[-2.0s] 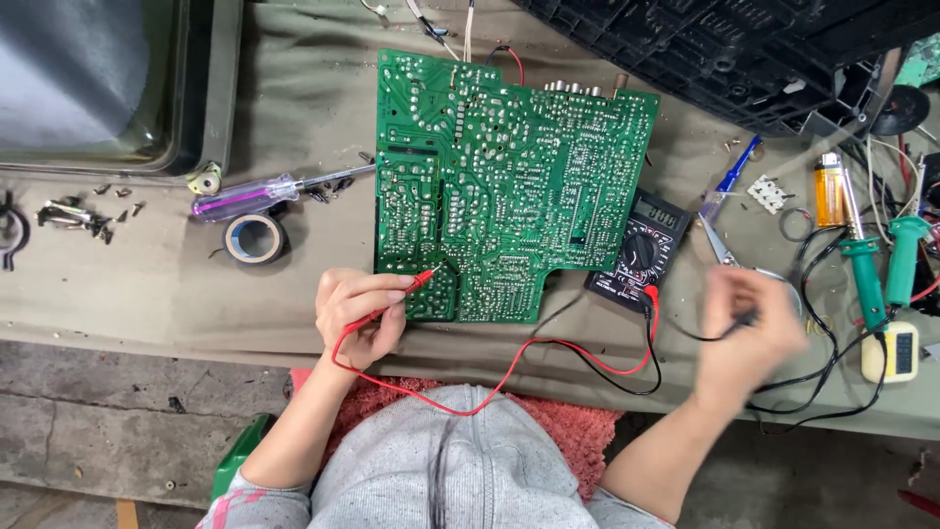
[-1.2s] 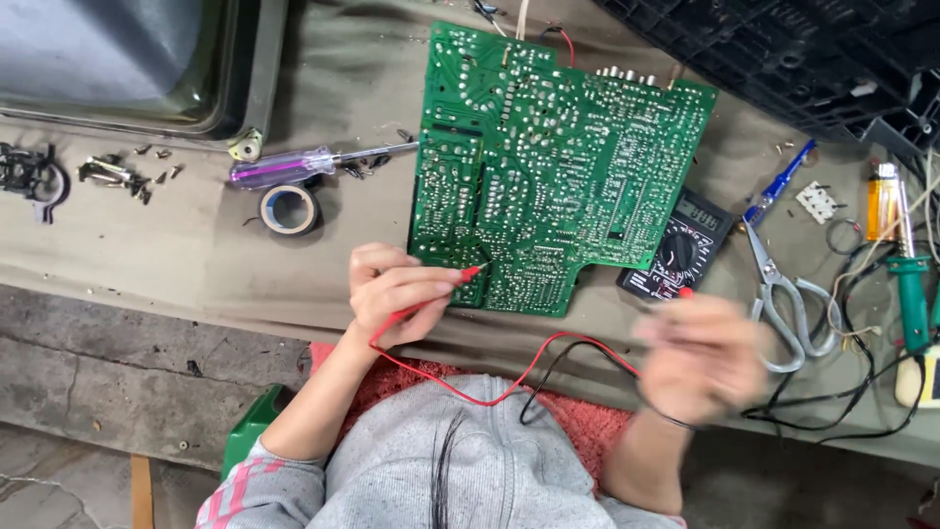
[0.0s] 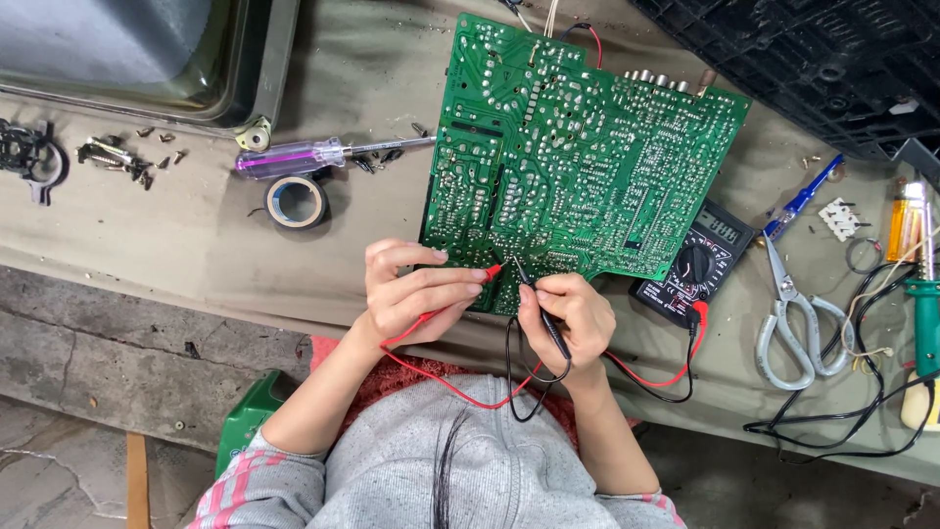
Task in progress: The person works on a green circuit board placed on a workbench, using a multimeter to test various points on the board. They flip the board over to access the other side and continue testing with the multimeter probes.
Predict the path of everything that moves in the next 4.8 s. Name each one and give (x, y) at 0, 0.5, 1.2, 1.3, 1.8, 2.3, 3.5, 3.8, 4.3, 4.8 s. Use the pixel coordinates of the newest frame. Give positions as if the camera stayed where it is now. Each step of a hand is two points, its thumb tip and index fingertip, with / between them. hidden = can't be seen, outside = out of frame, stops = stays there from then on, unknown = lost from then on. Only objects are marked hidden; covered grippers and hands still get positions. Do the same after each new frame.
red multimeter probe: (452, 294) (453, 291) (443, 278) (438, 276) (437, 275) (436, 274) (441, 234) (440, 232) (455, 245) (466, 256)
black multimeter probe: (543, 312) (538, 314) (548, 304) (544, 304) (534, 300) (534, 301) (547, 290) (542, 280) (534, 284) (534, 288)
left hand: (468, 291)/(479, 289) (466, 286)/(480, 284) (453, 277)/(461, 272) (450, 278)/(458, 273) (448, 271)/(458, 271) (447, 268)/(457, 267) (461, 229)/(462, 228) (458, 226)/(466, 227) (468, 233)/(479, 239) (472, 237)/(491, 242)
right hand: (523, 287)/(536, 302) (522, 288)/(532, 304) (522, 275)/(540, 292) (517, 273)/(533, 293) (513, 273)/(526, 292) (513, 273)/(526, 291) (527, 246)/(541, 272) (524, 242)/(539, 265) (518, 247)/(529, 276) (518, 250)/(525, 279)

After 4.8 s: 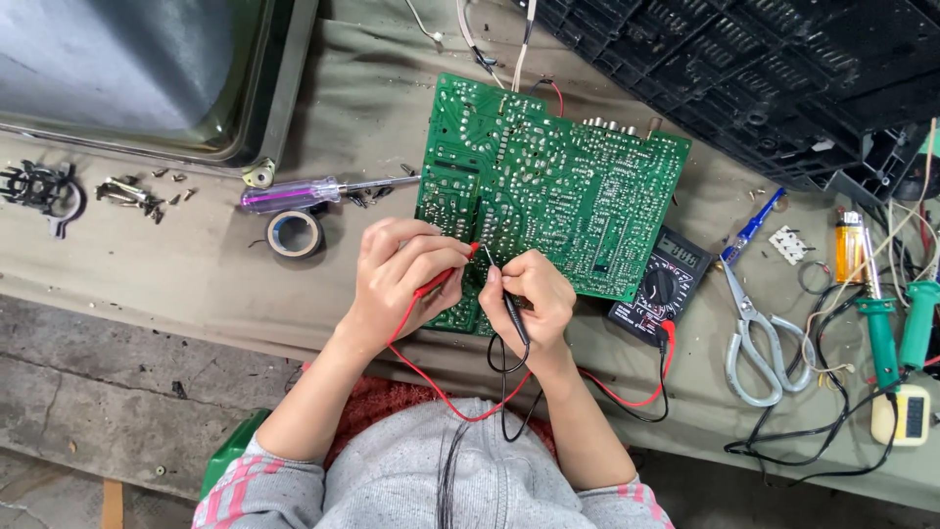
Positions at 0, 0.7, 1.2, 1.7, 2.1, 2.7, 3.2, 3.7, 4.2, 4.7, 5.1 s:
red multimeter probe: (446, 272) (449, 272) (448, 273) (455, 272) (438, 265) (381, 354) (380, 351) (378, 345) (378, 344) (372, 348) (363, 336)
black multimeter probe: (510, 303) (526, 289) (519, 290) (514, 292) (519, 298) (489, 373) (473, 365) (471, 363) (470, 362) (466, 366) (454, 344)
left hand: (452, 256)/(468, 258) (469, 269)/(474, 260) (464, 269)/(470, 255) (472, 265)/(473, 259) (453, 268)/(458, 258) (393, 359)/(397, 348) (396, 348)/(402, 336) (392, 346)/(398, 333) (389, 340)/(399, 328) (384, 353)/(391, 338) (373, 339)/(380, 324)
right hand: (493, 268)/(501, 294) (503, 258)/(517, 276) (498, 255)/(508, 276) (496, 254)/(503, 278) (494, 266)/(503, 278) (466, 361)/(480, 363) (455, 350)/(465, 355) (453, 345)/(463, 353) (453, 344)/(463, 352) (448, 351)/(457, 353) (437, 330)/(445, 334)

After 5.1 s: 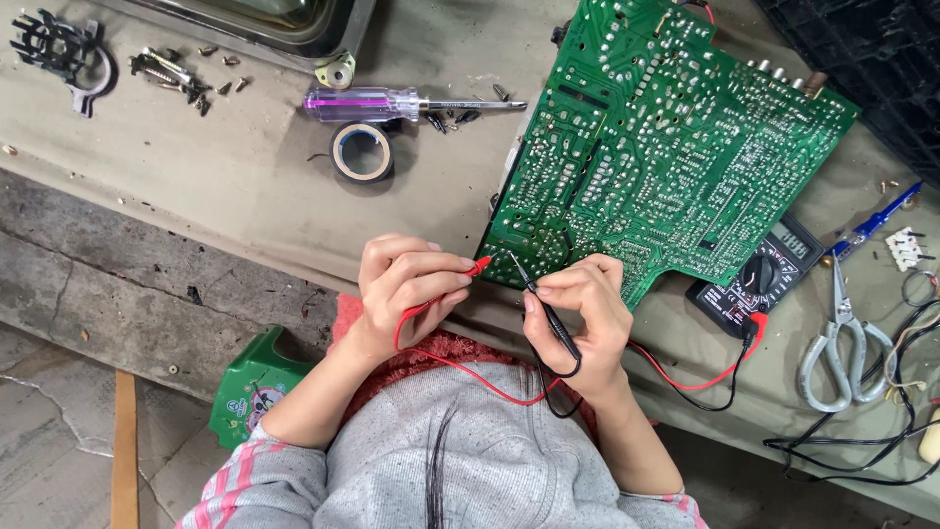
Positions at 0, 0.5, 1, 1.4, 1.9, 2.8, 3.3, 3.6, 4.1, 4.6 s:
red multimeter probe: (449, 288) (451, 285) (452, 289) (461, 289) (476, 295) (438, 288) (434, 284) (442, 289) (454, 298) (440, 279)
black multimeter probe: (548, 312) (547, 310) (549, 310) (547, 310) (544, 317) (540, 310) (535, 306) (534, 307) (538, 305) (576, 298)
left hand: (461, 294)/(470, 277) (465, 290)/(474, 274) (467, 293)/(476, 277) (472, 294)/(481, 279) (488, 305)/(493, 299) (445, 291)/(457, 278) (443, 289)/(456, 273) (451, 291)/(459, 278) (464, 293)/(474, 296) (451, 295)/(463, 272)
right hand: (530, 292)/(537, 299) (528, 290)/(536, 296) (530, 289)/(537, 298) (527, 291)/(536, 297) (524, 295)/(532, 302) (519, 296)/(525, 297) (514, 287)/(522, 293) (512, 287)/(520, 293) (516, 282)/(526, 290) (554, 274)/(562, 280)

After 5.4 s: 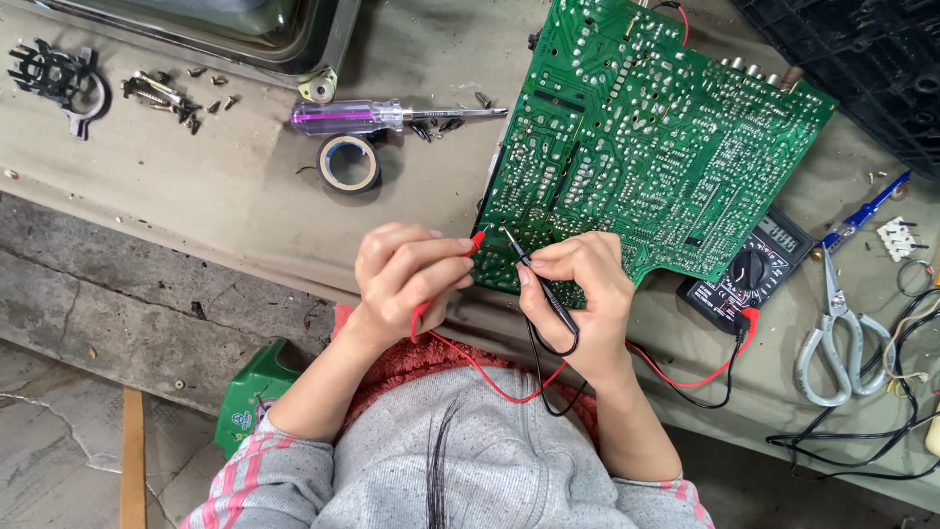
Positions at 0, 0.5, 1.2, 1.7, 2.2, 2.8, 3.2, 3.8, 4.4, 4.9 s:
red multimeter probe: (454, 269) (471, 277) (462, 286) (536, 319) (551, 312) (560, 309) (565, 311) (579, 324) (528, 327) (553, 331)
black multimeter probe: (546, 289) (539, 295) (640, 330) (624, 351) (618, 335) (615, 330) (614, 333) (606, 341) (635, 366) (622, 359)
left hand: (467, 281)/(469, 261) (485, 280)/(490, 276) (470, 297)/(476, 284) (553, 323)/(561, 310) (566, 315)/(571, 304) (571, 317)/(580, 315) (575, 319)/(582, 314) (588, 337)/(590, 323) (542, 336)/(550, 324) (568, 336)/(573, 330)
right hand: (525, 263)/(536, 274) (519, 267)/(529, 278) (615, 315)/(631, 313) (606, 326)/(614, 331) (604, 309)/(610, 317) (596, 305)/(604, 317) (595, 306)/(605, 316) (592, 316)/(601, 326) (614, 340)/(621, 351) (605, 330)/(610, 337)

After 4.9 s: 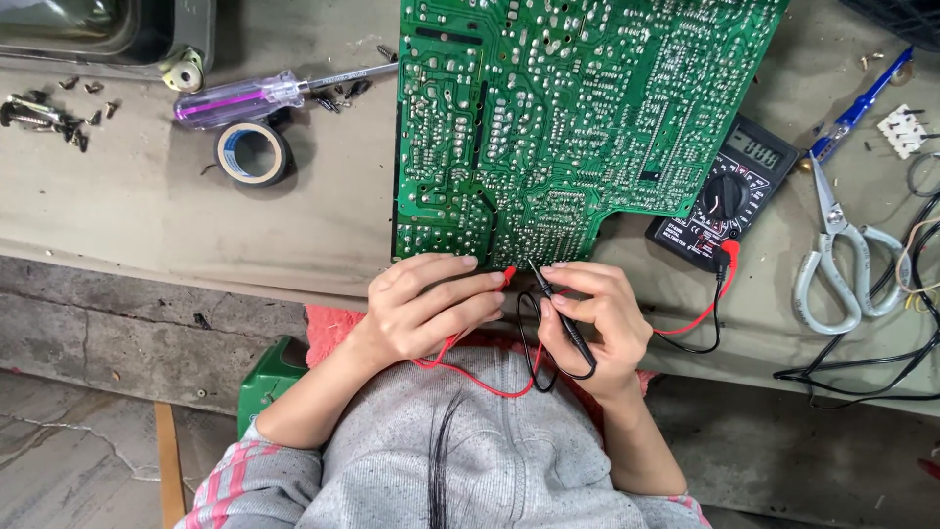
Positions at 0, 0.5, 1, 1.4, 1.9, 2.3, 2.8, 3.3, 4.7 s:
red multimeter probe: (482, 304) (483, 301) (493, 306) (485, 315) (494, 284) (491, 277) (490, 276) (499, 281) (513, 274)
black multimeter probe: (567, 322) (560, 319) (560, 319) (558, 324) (576, 301) (566, 291) (559, 292) (545, 300) (568, 293)
left hand: (499, 306)/(504, 299) (503, 303)/(507, 294) (507, 312)/(516, 303) (498, 322)/(507, 309) (500, 297)/(516, 281) (496, 289)/(512, 274) (500, 287)/(511, 274) (506, 290)/(523, 279) (513, 290)/(537, 272)
right hand: (545, 293)/(552, 300) (539, 292)/(546, 302) (542, 287)/(550, 303) (538, 300)/(543, 311) (556, 272)/(567, 280) (550, 266)/(557, 276) (542, 264)/(548, 278) (535, 268)/(538, 282) (554, 263)/(560, 277)

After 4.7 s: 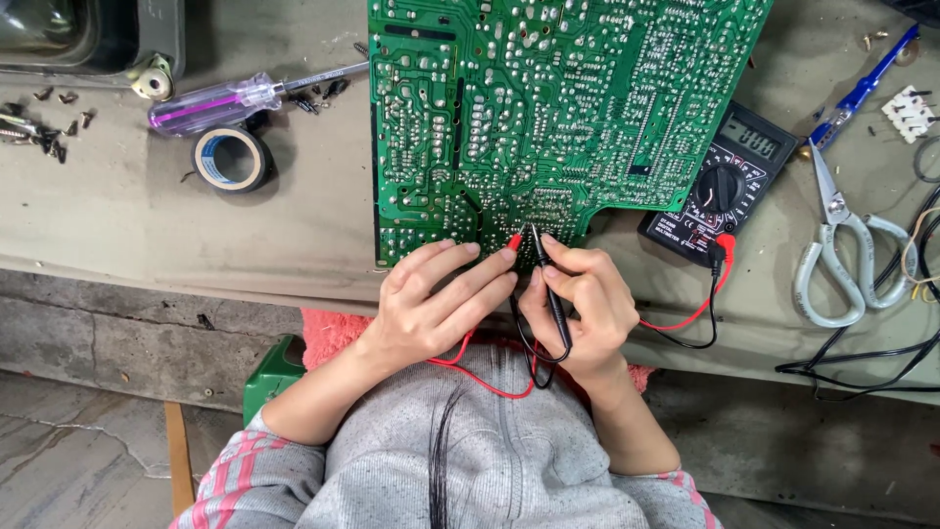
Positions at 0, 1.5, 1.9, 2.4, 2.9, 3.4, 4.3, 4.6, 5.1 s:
red multimeter probe: (495, 278) (510, 250) (510, 247) (510, 249) (517, 252) (521, 263) (528, 258) stops
black multimeter probe: (554, 295) (589, 270) (584, 266) (573, 271) (572, 274) (584, 282) (589, 276) (579, 272) (572, 274)
left hand: (495, 295)/(520, 275) (511, 269)/(537, 244) (507, 268)/(536, 243) (513, 267)/(536, 241) (512, 278)/(539, 245) (520, 291)/(547, 260) (529, 273)/(550, 252) (529, 267)/(549, 248) (529, 264)/(549, 249)
right hand: (539, 265)/(546, 279) (569, 240)/(579, 249) (565, 235)/(571, 244) (556, 238)/(563, 247) (558, 240)/(564, 253) (562, 252)/(569, 262) (572, 242)/(577, 254) (566, 242)/(572, 255) (565, 244)/(569, 259)

